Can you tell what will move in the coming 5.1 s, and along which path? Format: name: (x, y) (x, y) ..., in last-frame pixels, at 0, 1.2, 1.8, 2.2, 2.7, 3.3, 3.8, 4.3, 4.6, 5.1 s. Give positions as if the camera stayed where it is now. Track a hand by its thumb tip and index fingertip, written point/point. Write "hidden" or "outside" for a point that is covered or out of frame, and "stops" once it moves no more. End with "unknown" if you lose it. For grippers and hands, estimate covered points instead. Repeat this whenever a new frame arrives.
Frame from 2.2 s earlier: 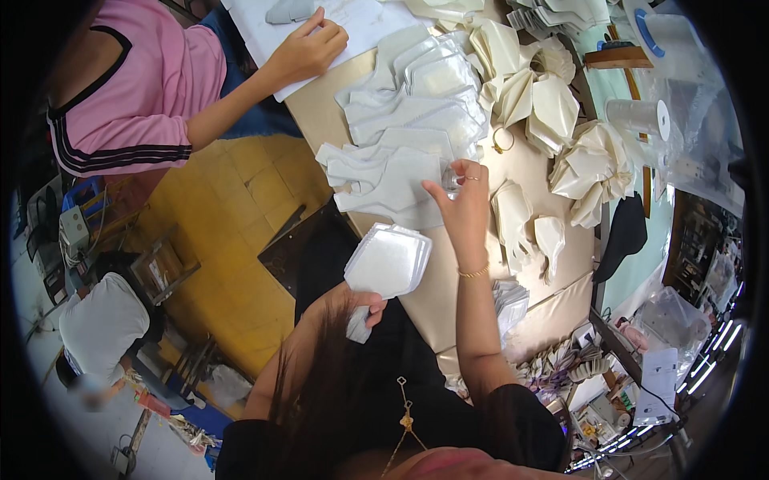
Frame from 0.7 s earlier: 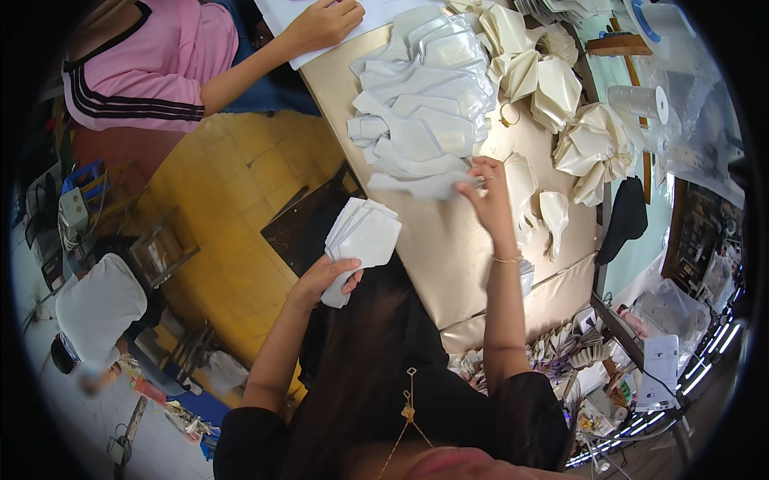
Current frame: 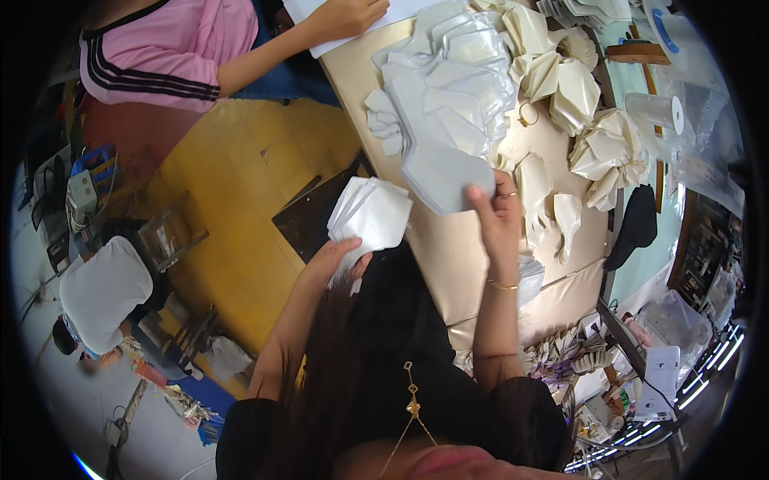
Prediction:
stack of silvery white cut pieces: (369, 217) (375, 223) (385, 219) (382, 215) (382, 211) (423, 251) (415, 239) (412, 236) (415, 234) (408, 228)
light grey shoe upper piece: (439, 168) (434, 132) (431, 132) (433, 129) (433, 135) (412, 244) hidden hidden hidden hidden
left hand: (358, 239)/(369, 249) (365, 253)/(377, 255) (378, 247)/(387, 250) (377, 243)/(386, 245) (370, 234)/(384, 246) (395, 289)/(409, 279) (397, 286)/(399, 281) (396, 279)/(395, 276) (399, 279)/(400, 275) (393, 266)/(395, 265)
right hand: (467, 192)/(468, 176) (462, 145)/(474, 127) (460, 126)/(466, 109) (461, 129)/(466, 109) (459, 151)/(466, 136) (411, 203)/(400, 173) outside outside outside outside

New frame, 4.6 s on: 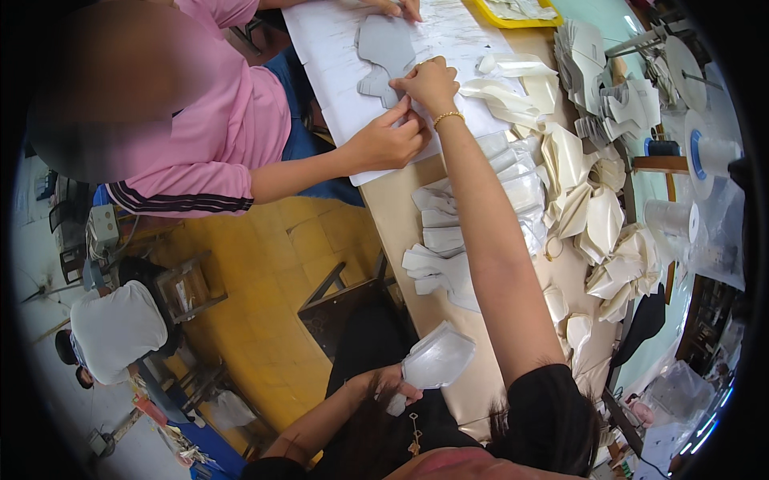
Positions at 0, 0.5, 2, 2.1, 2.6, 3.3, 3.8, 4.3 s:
stack of silvery white cut pieces: (437, 359) (432, 355) (477, 327) (478, 326) (472, 330) (479, 330) stops
bunch of glossy cream pieces: (564, 161) (564, 161) (599, 179) (610, 188) (639, 208) (488, 12) stops
cream leather cutout: hidden hidden hidden hidden hidden (552, 101) (544, 81) (548, 90)
left hand: (420, 398)/(421, 393) (415, 389)/(417, 386) (465, 349)/(473, 321) (466, 348)/(474, 321) (467, 348)/(474, 318) (468, 351)/(475, 322) (471, 352)/(478, 324) (473, 352)/(481, 328)
right hand: (391, 86)/(410, 82) (447, 93)/(461, 80) (600, 159)/(595, 145) (613, 169)/(608, 150) (630, 152)/(628, 141) (503, 26)/(504, 20) (557, 51)/(545, 41) (554, 65)/(545, 54)

